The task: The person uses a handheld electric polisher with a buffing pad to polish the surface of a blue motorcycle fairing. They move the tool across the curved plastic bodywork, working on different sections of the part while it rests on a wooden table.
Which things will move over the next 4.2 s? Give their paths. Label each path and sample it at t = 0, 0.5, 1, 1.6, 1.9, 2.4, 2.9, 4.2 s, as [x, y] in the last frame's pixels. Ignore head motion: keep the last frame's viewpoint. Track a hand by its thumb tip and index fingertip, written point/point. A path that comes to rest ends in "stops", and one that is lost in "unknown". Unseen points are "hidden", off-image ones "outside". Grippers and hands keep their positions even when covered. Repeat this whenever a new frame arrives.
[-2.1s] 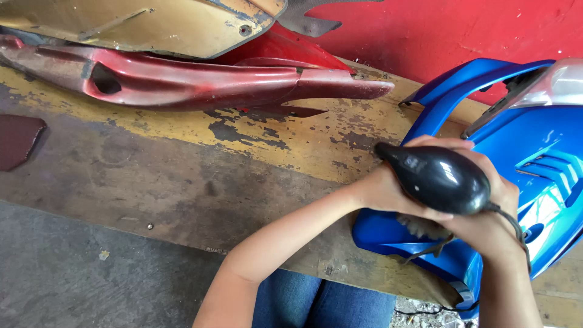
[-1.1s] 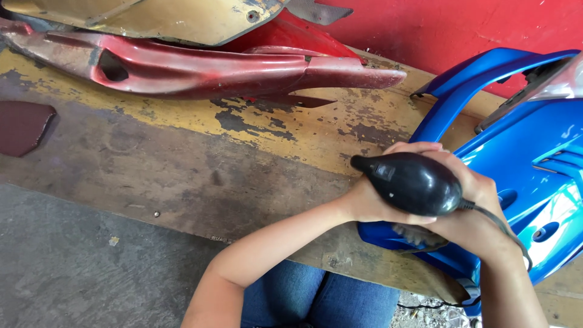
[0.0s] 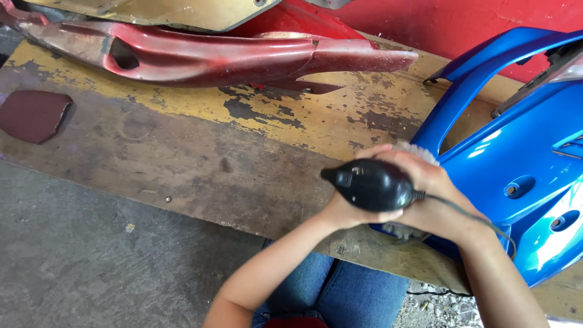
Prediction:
black electric polisher with buffing pad: [383, 188] [370, 197] [365, 205] [395, 217] [433, 199] [462, 209] [480, 221] [507, 246]
left hand: [399, 219]/[389, 149] [391, 227]/[366, 159] [389, 237]/[360, 169] [417, 258]/[398, 185] [444, 243]/[442, 168] [469, 255]/[487, 179] [481, 266]/[512, 195] [517, 293]/[559, 244]
right hand: [378, 211]/[374, 161] [372, 217]/[358, 175] [365, 229]/[347, 194] [401, 243]/[387, 194] [430, 228]/[433, 178] [469, 228]/[465, 196] unknown

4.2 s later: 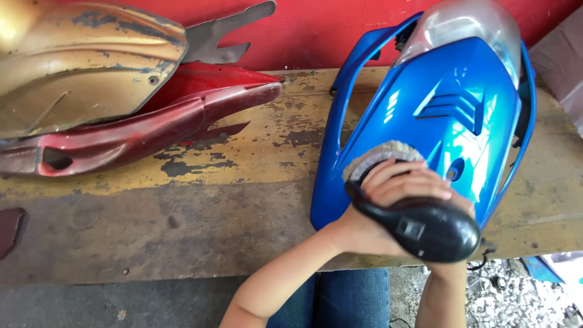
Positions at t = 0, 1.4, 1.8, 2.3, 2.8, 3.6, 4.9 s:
black electric polisher with buffing pad: [414, 210] [480, 218] [477, 186] [462, 157] [446, 135] [417, 122] [354, 141]
left hand: [432, 248]/[440, 195] [484, 269]/[526, 214] [475, 233]/[516, 167] [460, 201]/[488, 135] [447, 175]/[463, 102] [418, 154]/[418, 91] [370, 165]/[361, 111]
right hand: [403, 210]/[417, 190] [451, 225]/[481, 198] [447, 201]/[480, 176] [435, 179]/[491, 141] [424, 165]/[465, 115] [410, 152]/[442, 109] [348, 156]/[361, 109]

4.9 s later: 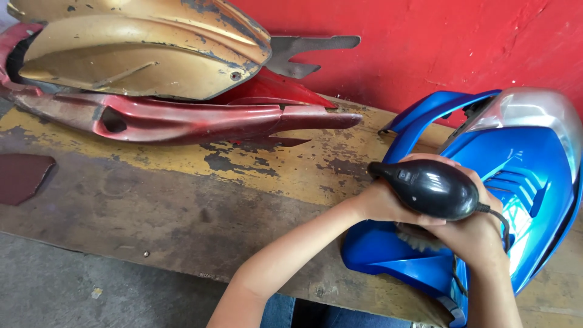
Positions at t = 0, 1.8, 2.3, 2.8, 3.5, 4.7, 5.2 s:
black electric polisher with buffing pad: [426, 194] hidden hidden outside [548, 306] [527, 315] [522, 306]
blue motorcycle fairing with headlight: [478, 196] [446, 175] [447, 181] [452, 183] [432, 180] stops
left hand: [440, 223]/[442, 168] [449, 173]/[437, 174] [459, 184]/[452, 188] [461, 188]/[454, 186] outside/[580, 285] outside outside

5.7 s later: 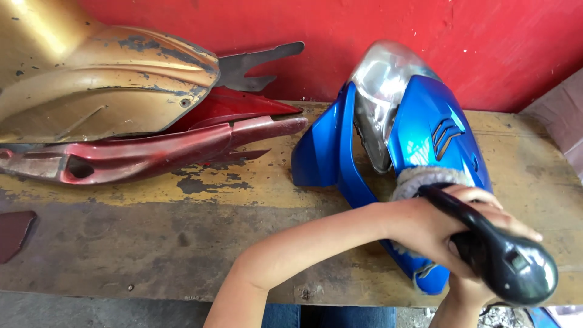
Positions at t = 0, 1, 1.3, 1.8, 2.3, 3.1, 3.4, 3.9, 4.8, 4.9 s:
black electric polisher with buffing pad: [483, 241] [478, 160] [471, 164] [464, 131] [444, 126] [404, 81] [389, 87] [379, 100] [328, 108] [322, 119]
left hand: [474, 285]/[538, 239] [471, 203]/[495, 139] [459, 203]/[482, 147] [456, 171]/[478, 116] [439, 167]/[458, 112] [402, 114]/[414, 67] [393, 121]/[404, 74] [379, 133]/[386, 85] [347, 140]/[335, 82] [344, 148]/[324, 80]
right hand: [446, 239]/[473, 212] [444, 168]/[497, 135] [431, 169]/[474, 140] [429, 142]/[482, 108] [417, 138]/[457, 107] [382, 93]/[409, 64] [367, 97]/[392, 67] [371, 109]/[385, 73] [320, 122]/[333, 73] [319, 135]/[327, 83]

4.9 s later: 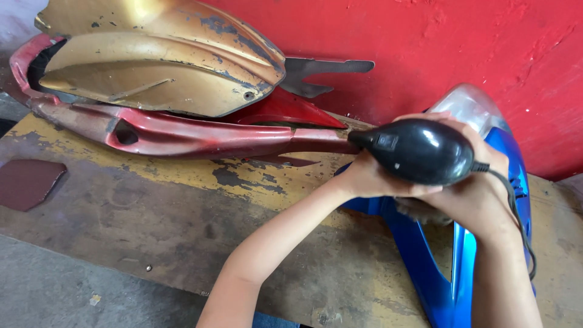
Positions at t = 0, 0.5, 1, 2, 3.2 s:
black electric polisher with buffing pad: [419, 157] [404, 153] [398, 177] [428, 231] [449, 270]
left hand: [435, 191]/[436, 120] [424, 185]/[420, 114] [422, 207]/[412, 138] [447, 257]/[451, 200] [470, 294]/[490, 252]
right hand: [409, 171]/[437, 123] [395, 174]/[419, 121] [394, 196]/[408, 148] [426, 237]/[438, 201] [449, 261]/[447, 237]

